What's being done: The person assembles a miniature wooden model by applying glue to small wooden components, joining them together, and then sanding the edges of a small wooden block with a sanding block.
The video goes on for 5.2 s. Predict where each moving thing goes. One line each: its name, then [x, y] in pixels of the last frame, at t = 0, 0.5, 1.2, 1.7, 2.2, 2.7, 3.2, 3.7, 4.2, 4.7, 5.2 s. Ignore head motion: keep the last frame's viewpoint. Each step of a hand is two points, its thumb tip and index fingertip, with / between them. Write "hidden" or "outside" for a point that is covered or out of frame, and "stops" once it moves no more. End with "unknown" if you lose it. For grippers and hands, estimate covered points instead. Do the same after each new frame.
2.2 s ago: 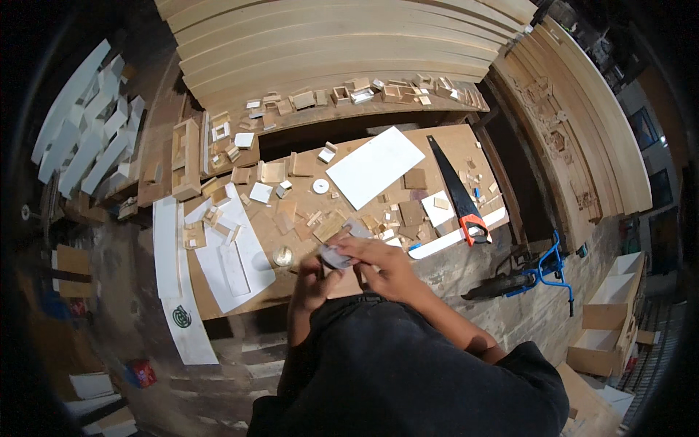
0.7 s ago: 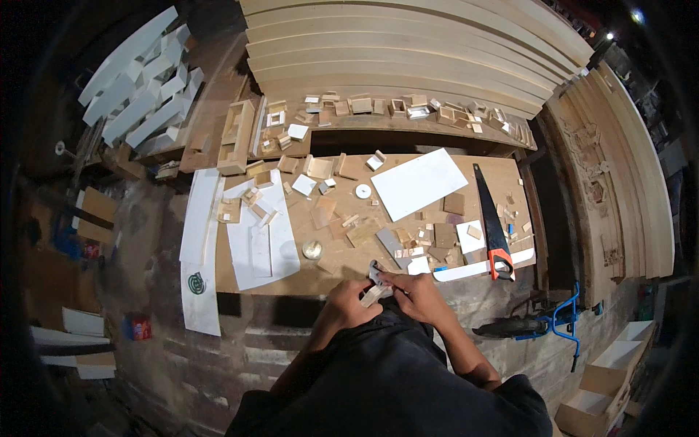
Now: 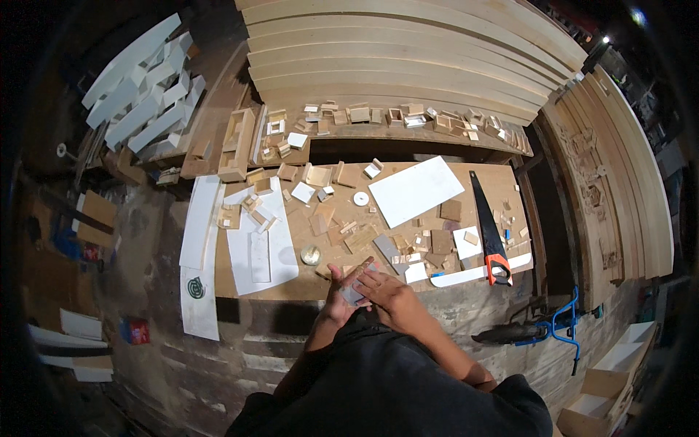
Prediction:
plywood block: [352, 286] [354, 291] [345, 300] [355, 302] [330, 275] [322, 302] [337, 291] [355, 286] [366, 290] [358, 294] [371, 314]
folded sandpaper: [356, 290] [357, 298] [354, 308] [364, 286] [334, 308] [332, 300] [350, 298] [400, 252] [376, 287] [356, 303] [366, 302]
left hand: [328, 264]/[370, 260] [329, 272]/[367, 263] [327, 280]/[366, 285] [332, 273]/[372, 277] [305, 266]/[323, 254] [320, 276]/[349, 268] [331, 277]/[346, 278] [342, 267]/[361, 275] [356, 278]/[365, 261] [357, 317]/[357, 263] [350, 311]/[376, 275]
right hand: [380, 301]/[359, 283] [385, 303]/[366, 288] [384, 306]/[360, 299] [390, 293]/[373, 283] [366, 320]/[347, 308] [356, 324]/[329, 318] [374, 320]/[358, 311] [420, 270]/[403, 257] [389, 299]/[378, 289] [383, 315]/[363, 306] [391, 317]/[369, 303]

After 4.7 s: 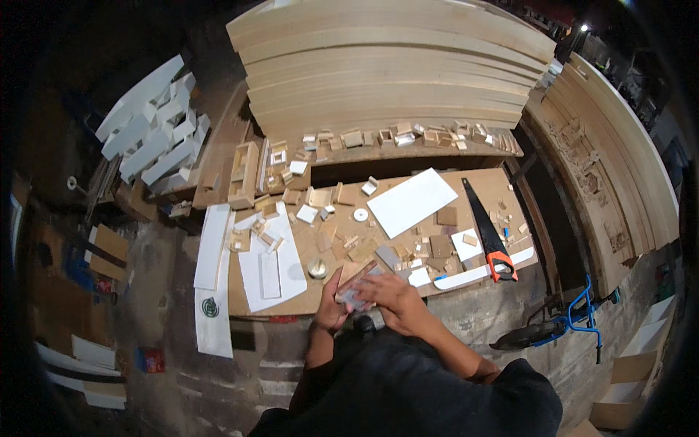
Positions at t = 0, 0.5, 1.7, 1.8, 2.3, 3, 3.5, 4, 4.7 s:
plywood block: [356, 286] [370, 306] [344, 293] [341, 284] [359, 282] [363, 277] [342, 274] [355, 271] [369, 259]
folded sandpaper: [354, 292] [363, 290] [340, 288] [345, 275] [361, 267] [370, 261] [350, 259] [362, 258] [402, 246]
left hand: [355, 304]/[354, 261] [349, 300]/[373, 272] [333, 287]/[341, 275] [335, 283]/[341, 270] [355, 288]/[356, 267] [359, 279]/[357, 263] [333, 278]/[341, 260] [350, 271]/[361, 254] [367, 267]/[363, 254]
right hand: [380, 302]/[360, 293] [388, 304]/[365, 290] [368, 291]/[347, 283] [368, 285]/[350, 278] [390, 277]/[370, 272] [394, 269]/[375, 262] [373, 263]/[354, 260] [386, 260]/[369, 257] [420, 253]/[408, 250]

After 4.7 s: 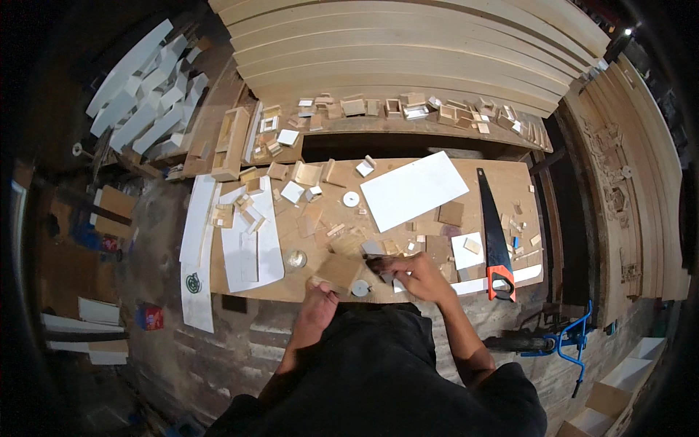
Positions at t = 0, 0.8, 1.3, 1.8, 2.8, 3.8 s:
folded sandpaper: [379, 265] [356, 245] [326, 280] [331, 273] [359, 254] [361, 263]
left hand: [330, 288]/[335, 262] [357, 283]/[360, 248] [349, 295]/[346, 258] [355, 298]/[352, 254] [338, 294]/[346, 264] [340, 292]/[352, 264]
right hand: [399, 277]/[384, 272] [382, 268]/[363, 251] [357, 280]/[339, 275] [359, 286]/[343, 281] [377, 272]/[357, 252] [378, 290]/[366, 286]

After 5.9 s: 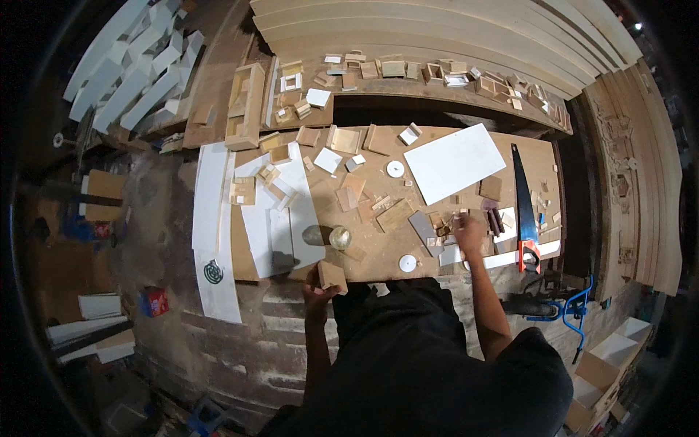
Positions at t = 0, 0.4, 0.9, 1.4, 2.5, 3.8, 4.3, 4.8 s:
plywood block: [332, 277] [331, 279] [321, 263] [367, 261] [382, 259] [393, 249] [394, 242] [395, 243]
small plywood panel: [355, 252] [355, 260] [368, 252] [417, 250] [432, 257] [443, 243] stops
left hand: [338, 287]/[322, 263] [316, 283]/[332, 255] [301, 267]/[327, 242] [363, 262]/[374, 229] [375, 251]/[389, 233] [387, 233]/[397, 220] [384, 227]/[399, 217] [380, 221]/[400, 216]
right hand: [452, 222]/[455, 218] [357, 260]/[370, 251] [367, 264]/[374, 249] [405, 281]/[400, 224] [416, 292]/[412, 216] [425, 281]/[423, 204] [426, 278]/[425, 202] [426, 273]/[425, 205]

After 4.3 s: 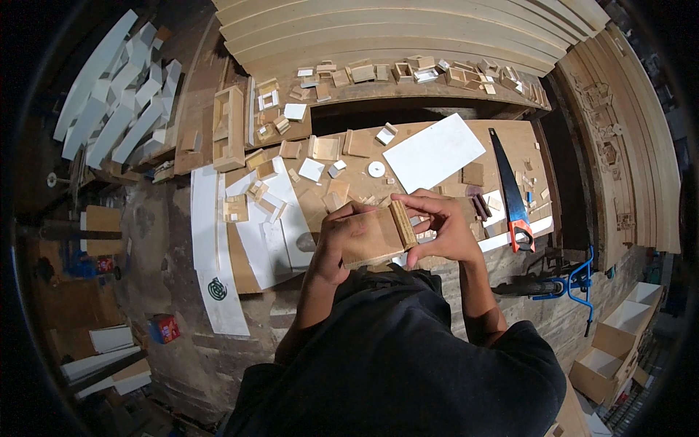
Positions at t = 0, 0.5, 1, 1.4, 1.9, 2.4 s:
plywood block: [371, 236] [373, 237] [367, 233] [370, 236] [376, 237] [374, 256]
small plywood panel: [403, 224] [405, 223] [399, 218] [401, 224] [405, 227] [419, 252]
left hand: [359, 223]/[375, 212] [356, 218]/[375, 212] [349, 213]/[370, 211] [350, 216]/[368, 211] [360, 218]/[378, 216] [384, 260]/[382, 230]
right hand: [405, 265]/[395, 195] [404, 261]/[396, 198] [398, 249]/[395, 201] [401, 259]/[396, 202] [407, 264]/[398, 200] [414, 268]/[410, 227]

